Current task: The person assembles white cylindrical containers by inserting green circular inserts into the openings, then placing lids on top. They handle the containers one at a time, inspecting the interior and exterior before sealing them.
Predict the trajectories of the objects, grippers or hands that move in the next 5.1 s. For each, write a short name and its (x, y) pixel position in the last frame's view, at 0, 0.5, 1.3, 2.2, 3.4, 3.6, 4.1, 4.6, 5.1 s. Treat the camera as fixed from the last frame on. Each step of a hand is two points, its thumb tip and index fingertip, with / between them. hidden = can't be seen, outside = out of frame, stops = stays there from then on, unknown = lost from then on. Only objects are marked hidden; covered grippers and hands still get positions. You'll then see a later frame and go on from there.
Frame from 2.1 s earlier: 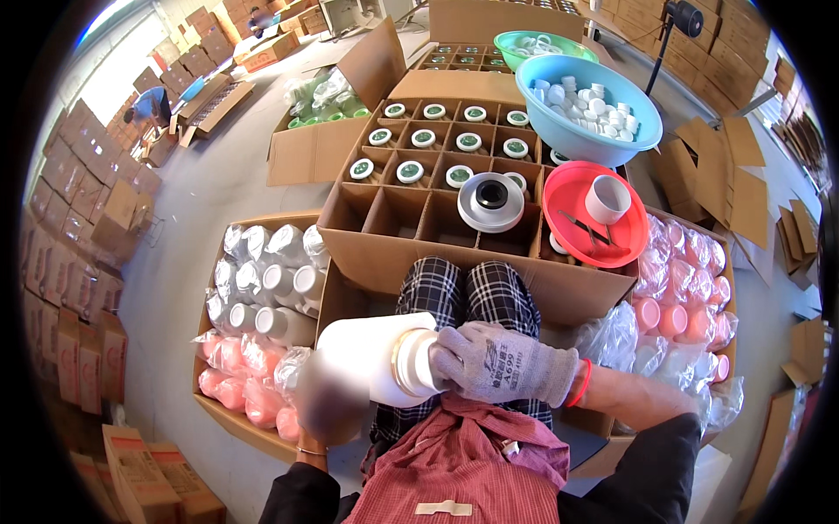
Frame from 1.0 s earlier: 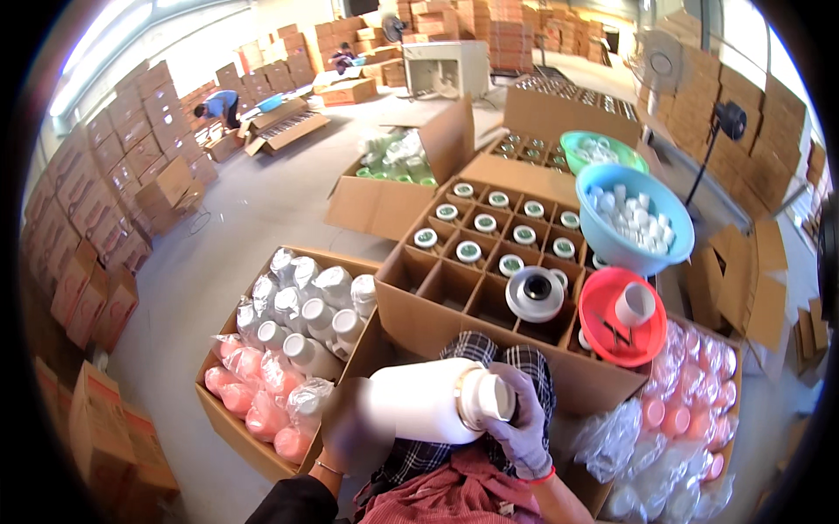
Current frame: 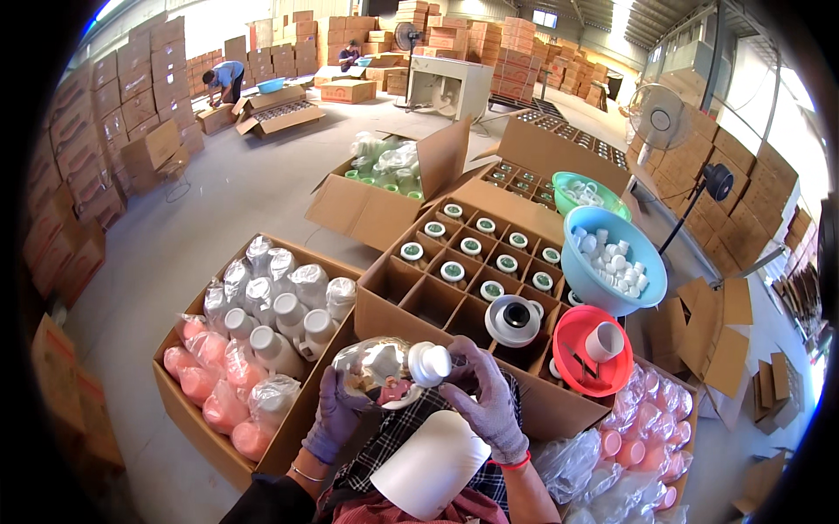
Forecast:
silver glass thermos liner: (376, 371) (395, 357) (392, 303) (391, 335) (397, 341) (399, 340) (396, 349) (398, 360) (401, 367)
small white screw stopper: (434, 363) (461, 343) (430, 220) (454, 305) (446, 292) (458, 287) (451, 317) (478, 336) (480, 341)
left hand: (343, 379)/(364, 356) (343, 366)/(380, 350) (327, 343)/(386, 307) (351, 367)/(379, 338) (352, 374)/(390, 340) (353, 374)/(377, 332) (358, 373)/(379, 342) (343, 377)/(366, 355) (346, 386)/(371, 369)
right hand: (440, 392)/(454, 345) (447, 365)/(443, 311) (454, 321)/(456, 246) (461, 279)/(442, 263) (475, 262)/(445, 264) (482, 264)/(452, 258) (451, 310)/(447, 295) (477, 357)/(457, 316) (468, 362)/(464, 325)

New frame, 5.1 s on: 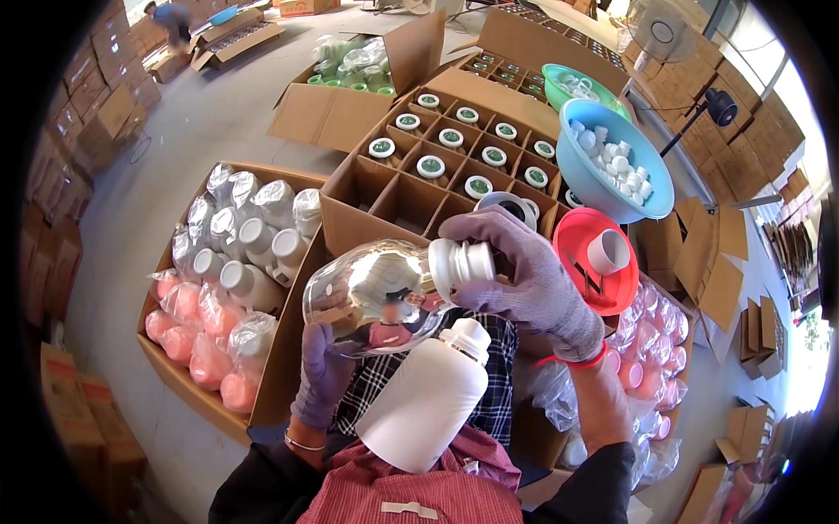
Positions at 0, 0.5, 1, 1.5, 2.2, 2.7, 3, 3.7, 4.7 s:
white thermos shell with handle: (423, 400) (423, 400) (423, 400) (423, 400) (423, 400) (423, 400) (423, 400) (423, 400) (572, 344)
silver glass thermos liner: (371, 296) (385, 310) (384, 307) (388, 311) (390, 312) (377, 305) (390, 312) (381, 320) (380, 295)
small white screw stopper: (471, 265) (482, 283) (477, 291) (483, 298) (469, 291) (510, 238) (574, 256) (591, 251) (591, 251)
left hand: (312, 324)/(341, 296) (322, 330)/(347, 302) (321, 319)/(351, 298) (334, 337)/(345, 291) (332, 305)/(376, 293) (319, 310)/(372, 290) (330, 316)/(380, 293) (311, 323)/(354, 305) (316, 321)/(368, 285)
right hand: (456, 289)/(448, 237) (442, 329)/(450, 252) (471, 313)/(462, 262) (479, 323)/(460, 277) (467, 314)/(454, 265) (499, 248)/(518, 217) (557, 256)/(571, 229) (483, 330)/(492, 248) (667, 261)/(648, 234)

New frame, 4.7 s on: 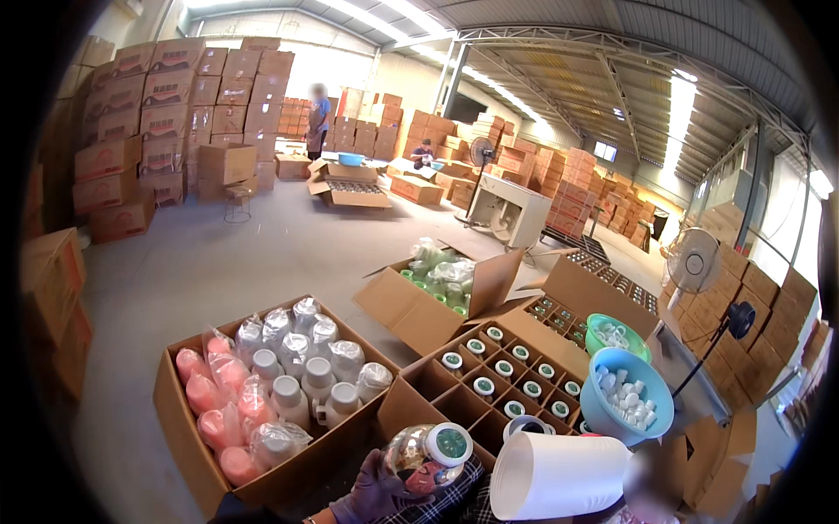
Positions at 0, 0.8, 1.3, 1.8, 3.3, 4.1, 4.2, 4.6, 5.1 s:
white thermos shell with handle: (561, 476) (557, 450) (530, 438) (445, 473) outside outside outside outside outside
silver glass thermos liner: (426, 456) (431, 465) (420, 473) (463, 478) (457, 517) hidden hidden hidden hidden
round gray base cap with black center: (527, 428) (527, 428) (527, 428) (527, 428) (533, 434) (492, 504) (492, 505) (490, 508) (485, 514)
left hand: (375, 452)/(416, 448) (384, 451)/(423, 456) (384, 455)/(424, 459) (407, 466)/(432, 471) (480, 510)/(484, 498) outside/(485, 516) outside/(482, 517) (469, 500)/(480, 505) (454, 523)/(462, 504)
right hand: (634, 447)/(626, 435) (618, 438)/(632, 421) (655, 421)/(628, 382) (468, 492)/(498, 419) (531, 446)/(522, 426) (493, 489)/(485, 482) (491, 490)/(480, 484) (479, 503)/(470, 490) (457, 498)/(448, 481)

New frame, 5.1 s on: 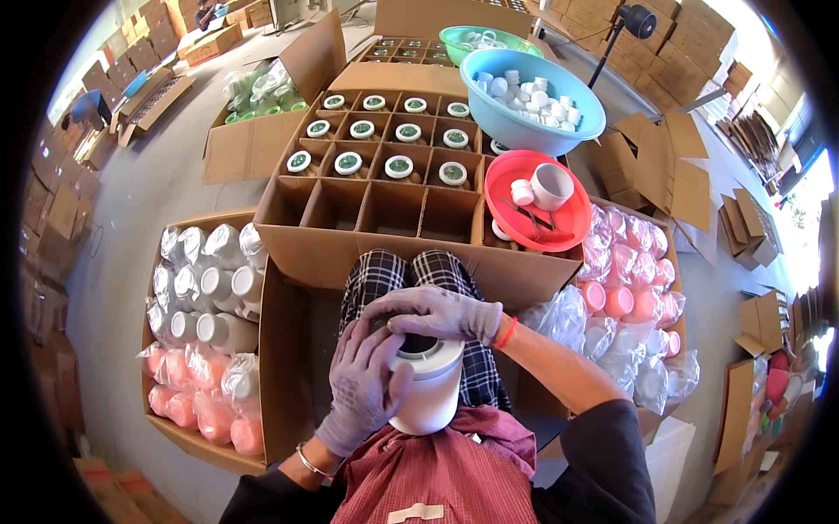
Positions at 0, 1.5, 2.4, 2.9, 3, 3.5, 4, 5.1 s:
white thermos shell with handle: (425, 392) (449, 412) (459, 353) (459, 338) (459, 336) (422, 308) (357, 303) (369, 312)
round gray base cap with black center: (422, 350) (512, 417) (537, 359) (533, 338) (526, 331) (495, 294) (404, 286) (426, 299)
small metal key tool: (541, 224) (541, 224) (541, 224) (541, 224) (541, 224) (541, 224) (544, 214) (437, 290)
left hand: (407, 364)/(399, 333) (429, 372)/(432, 363) (466, 378)/(464, 349) (451, 346)/(453, 326) (429, 327)/(433, 314) (370, 274)/(379, 270) (301, 273)/(304, 263) (322, 284)/(329, 277)
right hand: (391, 327)/(371, 309) (497, 412)/(483, 357) (533, 321)/(511, 307) (530, 297)/(505, 285) (529, 303)/(504, 278) (500, 289)/(492, 241) (537, 229)/(536, 209) (433, 301)/(435, 284)

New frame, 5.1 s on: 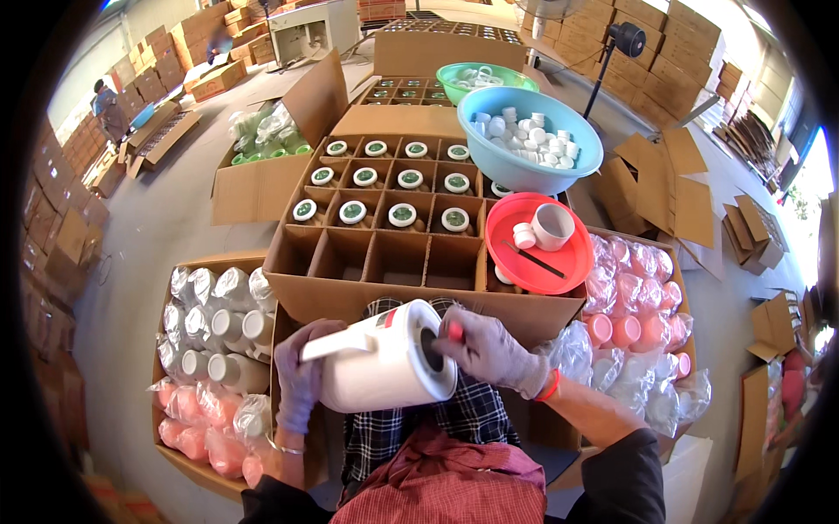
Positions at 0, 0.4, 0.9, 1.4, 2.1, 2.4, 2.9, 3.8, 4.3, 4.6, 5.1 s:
white thermos shell with handle: (378, 362) (377, 379) (341, 328) (347, 331) (341, 325) (337, 323) (362, 320) (422, 416) (419, 423) stops
small white screw stopper: (524, 236) (524, 236) (514, 228) (413, 352) (384, 319) (381, 322) hidden hidden hidden hidden hidden
round gray base cap with black center: (431, 350) (422, 352) hidden hidden hidden hidden (295, 310) hidden hidden hidden hidden
white cup lid: (552, 227) (552, 227) (552, 227) (552, 227) (545, 221) (483, 249) (459, 289) (417, 359) (404, 364) stops
small metal key tool: (442, 341) (535, 259) stops
clear plastic bag: (261, 287) (261, 287) (261, 287) (261, 287) (261, 287) (261, 287) (261, 287) (261, 287) (249, 247) (309, 262) (369, 279)
left hand: (331, 336)/(338, 329) (310, 359)/(304, 313) (327, 375)/(347, 364) (369, 387)/(383, 370) (348, 372)/(362, 356) (343, 373)/(360, 357) (344, 388)/(345, 359) (270, 309)/(253, 303) (244, 234)/(254, 230) (238, 286)/(281, 232) (329, 303)/(338, 294)
right hand: (438, 351)/(440, 335) (528, 268)/(536, 255) (506, 246)/(504, 220) (379, 374)/(404, 308) (540, 227)/(559, 209) (491, 276)/(502, 245) (435, 336)/(419, 315) (419, 369)/(397, 336) (309, 276)/(307, 250) (383, 180)/(365, 187) (429, 274)/(420, 253)

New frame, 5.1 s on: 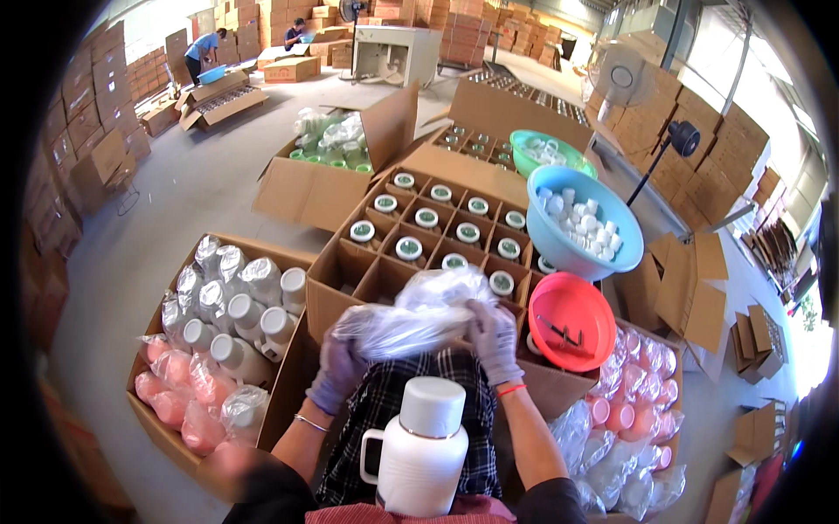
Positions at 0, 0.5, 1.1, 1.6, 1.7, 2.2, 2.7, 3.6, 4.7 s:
white thermos shell with handle: (421, 466) (419, 472) (417, 462) (232, 389) (215, 362) (249, 363) (257, 364) stops
white cup lid: (431, 406) (425, 417) (427, 399) (291, 378) (175, 384) hidden hidden hidden hidden
clear plastic bag: (417, 318) (425, 438) (414, 448) (245, 397) (220, 367) (247, 360) (257, 362) stops
second white thermos shell with handle: (248, 365) (248, 365) (248, 365) (248, 365) (248, 365) (248, 365) (249, 368) (330, 279) (461, 319)
second white cup lid: (227, 350) (227, 350) (227, 350) (227, 350) (227, 350) (227, 350) (235, 355) (398, 345) (605, 312)
left hand: (373, 330)/(382, 323) (360, 464)/(358, 433) (362, 461)/(363, 428) (241, 437)/(253, 423) (225, 403)/(230, 395) (282, 400)/(282, 401) (252, 387)/(253, 391) (341, 358)/(332, 352) (451, 383)/(445, 378)
right hand: (466, 327)/(463, 306) (459, 508)/(457, 498) (459, 523)/(463, 514) (292, 390)/(286, 378) (285, 361)/(285, 351) (263, 385)/(248, 357) (278, 406)/(273, 386) (394, 371)/(413, 329) (481, 369)/(513, 304)

